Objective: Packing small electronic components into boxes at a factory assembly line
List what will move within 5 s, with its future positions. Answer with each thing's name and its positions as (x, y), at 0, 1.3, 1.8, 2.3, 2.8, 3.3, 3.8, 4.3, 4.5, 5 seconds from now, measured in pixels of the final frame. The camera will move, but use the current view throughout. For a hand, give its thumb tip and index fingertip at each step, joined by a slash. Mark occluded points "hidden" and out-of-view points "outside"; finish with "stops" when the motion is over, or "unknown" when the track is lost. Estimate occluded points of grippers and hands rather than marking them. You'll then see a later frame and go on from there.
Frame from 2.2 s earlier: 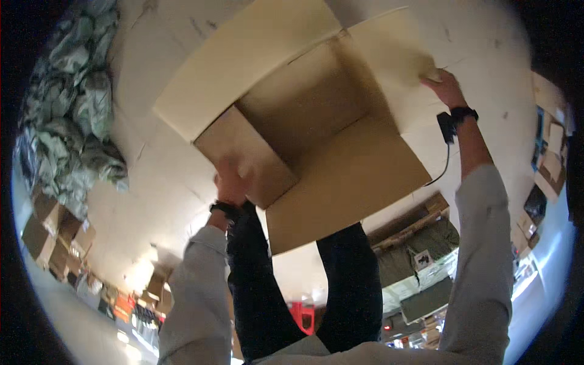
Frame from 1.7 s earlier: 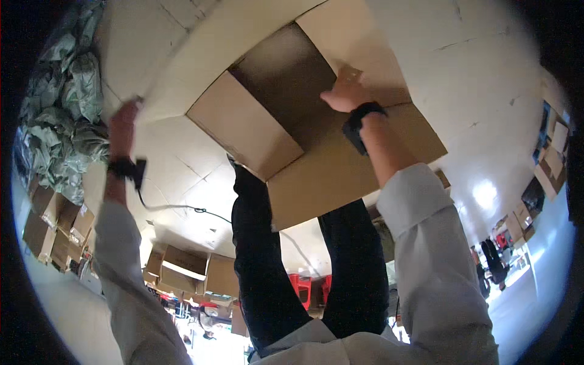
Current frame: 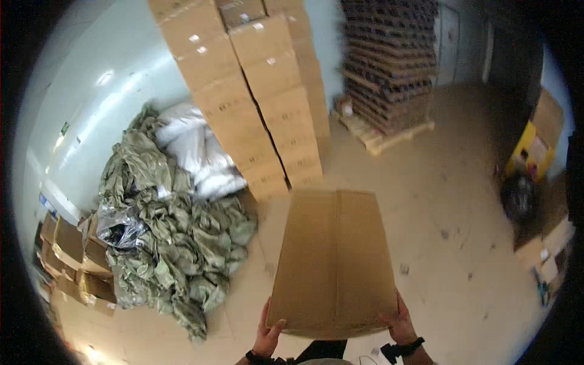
brown cardboard box: (333, 263) (262, 6) hidden hidden hidden hidden hidden hidden hidden hidden
left hand: (280, 322)/(266, 300) (265, 26)/(254, 15) (314, 216)/(311, 220) (433, 287)/(431, 291) (412, 348)/(415, 345) outside unknown
right hand: (371, 322)/(385, 291) (290, 6)/(293, 2) (311, 119)/(304, 121) (329, 211)/(326, 212) (277, 330)/(277, 328) outside outside unknown

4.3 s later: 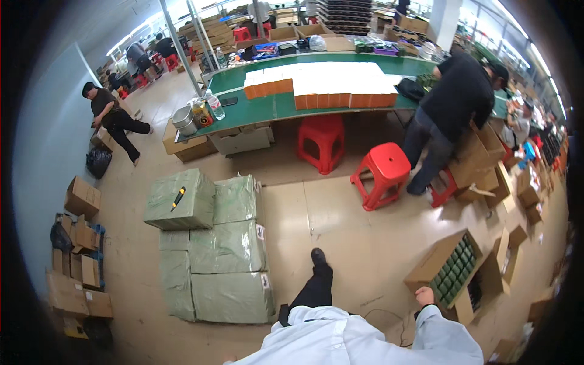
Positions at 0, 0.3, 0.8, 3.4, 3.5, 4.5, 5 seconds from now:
yellow and black utility knife: (178, 198) (178, 198) (178, 198) (254, 119) (256, 122) (273, 101) (273, 101)
left hand: (246, 338)/(242, 332) (263, 268)/(260, 264) (296, 279)/(298, 285) (215, 218)/(216, 220) (217, 223)/(218, 225) (241, 254)/(242, 258) (222, 222)/(216, 230)
right hand: (419, 294)/(416, 293) (399, 255)/(397, 255) (341, 165)/(341, 167) (268, 124)/(270, 130) (268, 128)/(271, 134) (253, 171)/(246, 169) (217, 216)/(218, 210)

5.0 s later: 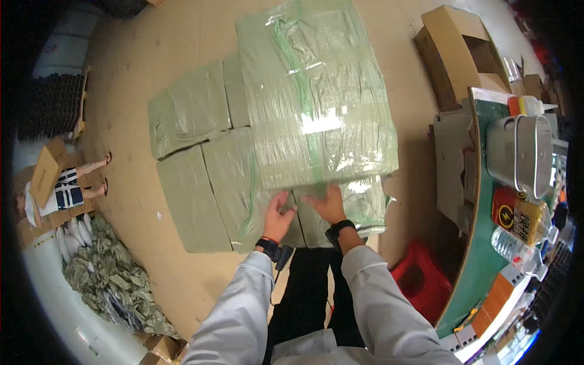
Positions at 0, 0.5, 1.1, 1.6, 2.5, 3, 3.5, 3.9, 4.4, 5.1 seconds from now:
yellow and black utility knife: (465, 320) (465, 320) (465, 320) (468, 314) (372, 319) (349, 273) (331, 260) (322, 243) (328, 281) (302, 320)
carton wrapped in green woven sack: (317, 96) (316, 144) (336, 226) (332, 230) (331, 226) (328, 228) (342, 237) (323, 232) (298, 221) (323, 281)
left hand: (293, 209)/(280, 191) (279, 285)/(256, 268) (297, 292)/(276, 277) (310, 295)/(303, 274) (323, 284)/(316, 268) (320, 289)/(310, 281) (300, 314)/(291, 313) (261, 360)/outside (215, 349)/(220, 346) (250, 328)/(246, 325)
right hand: (304, 197)/(319, 188) (281, 216)/(317, 223) (415, 310)/(421, 300) (455, 309)/(465, 312) (361, 319)/(370, 308) (341, 273)/(348, 266) (322, 261)/(330, 254) (316, 246)/(323, 238) (319, 280)/(328, 274) (296, 318)/(304, 312)

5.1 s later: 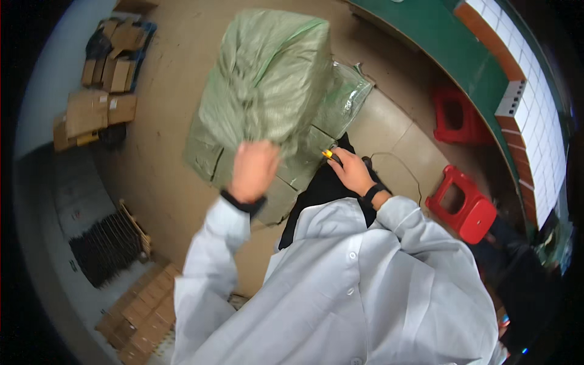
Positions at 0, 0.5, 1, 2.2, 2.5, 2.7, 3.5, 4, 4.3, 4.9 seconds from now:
yellow and black utility knife: (330, 156) (305, 153) (314, 138) (277, 111) (282, 89) (296, 86) (276, 108) (401, 112) (442, 161) (487, 212)
carton wrapped in green woven sack: (266, 82) (275, 95) (283, 102) (240, 87) (246, 79) (246, 79) (227, 68) (238, 83) (260, 100) (307, 99)
left hand: (275, 160)/(272, 161) (299, 113)/(292, 101) (267, 52)/(285, 53) (167, 107)/(166, 99) (176, 128)/(164, 142) (236, 143)/(232, 138) (157, 144)/(155, 144) (220, 118)/(211, 112) (324, 165)/(313, 164) (393, 149)/(389, 139)
right hand: (331, 162)/(333, 155) (308, 165)/(311, 157) (314, 147)/(317, 139) (272, 128)/(273, 103) (282, 105)/(284, 90) (290, 102)/(294, 94) (283, 115)/(291, 99) (398, 126)/(399, 122) (437, 171)/(438, 164) (483, 217)/(488, 213)

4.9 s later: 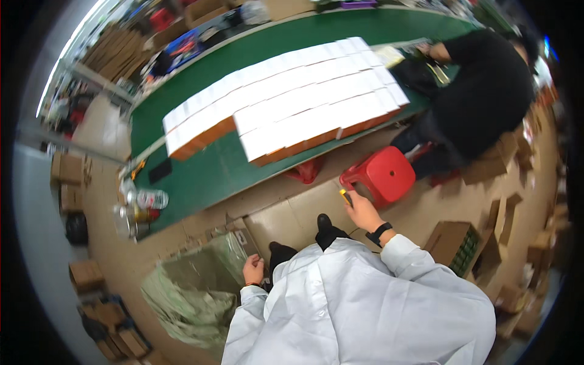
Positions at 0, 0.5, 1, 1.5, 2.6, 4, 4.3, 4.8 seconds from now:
yellow and black utility knife: (346, 196) (367, 160) (366, 52) (360, 57) (360, 57) (344, 58) (336, 62) (335, 64)
left hand: (262, 260)/(256, 256) (230, 126)/(227, 115) (321, 63)/(322, 54) (346, 55)/(350, 47) (347, 56)/(349, 47) (319, 55)/(328, 52) (317, 60)/(328, 55) (318, 60)/(329, 55)
right hand: (347, 205)/(348, 195) (369, 169)/(369, 163) (367, 57)/(370, 56) (362, 64)/(365, 60) (363, 64)/(366, 61) (350, 65)/(352, 63) (340, 69)/(342, 65) (340, 71)/(342, 70)

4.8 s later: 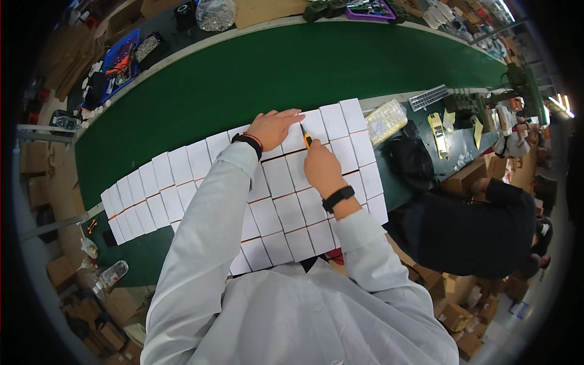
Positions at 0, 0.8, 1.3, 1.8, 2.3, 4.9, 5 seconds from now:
yellow and black utility knife: (307, 138) (291, 147) (288, 147) (268, 153) (269, 155) (233, 167) (229, 166)
left hand: (283, 128)/(301, 118) (266, 135)/(282, 119) (263, 133)/(280, 119) (265, 126)/(263, 123) (263, 127)/(260, 126) (204, 146)/(222, 135) (203, 147)/(221, 138)
right hand: (311, 154)/(314, 150) (292, 160)/(297, 155) (293, 162)/(298, 160) (270, 169)/(277, 164) (270, 170)/(277, 164) (240, 186)/(247, 182) (234, 184)/(240, 179)

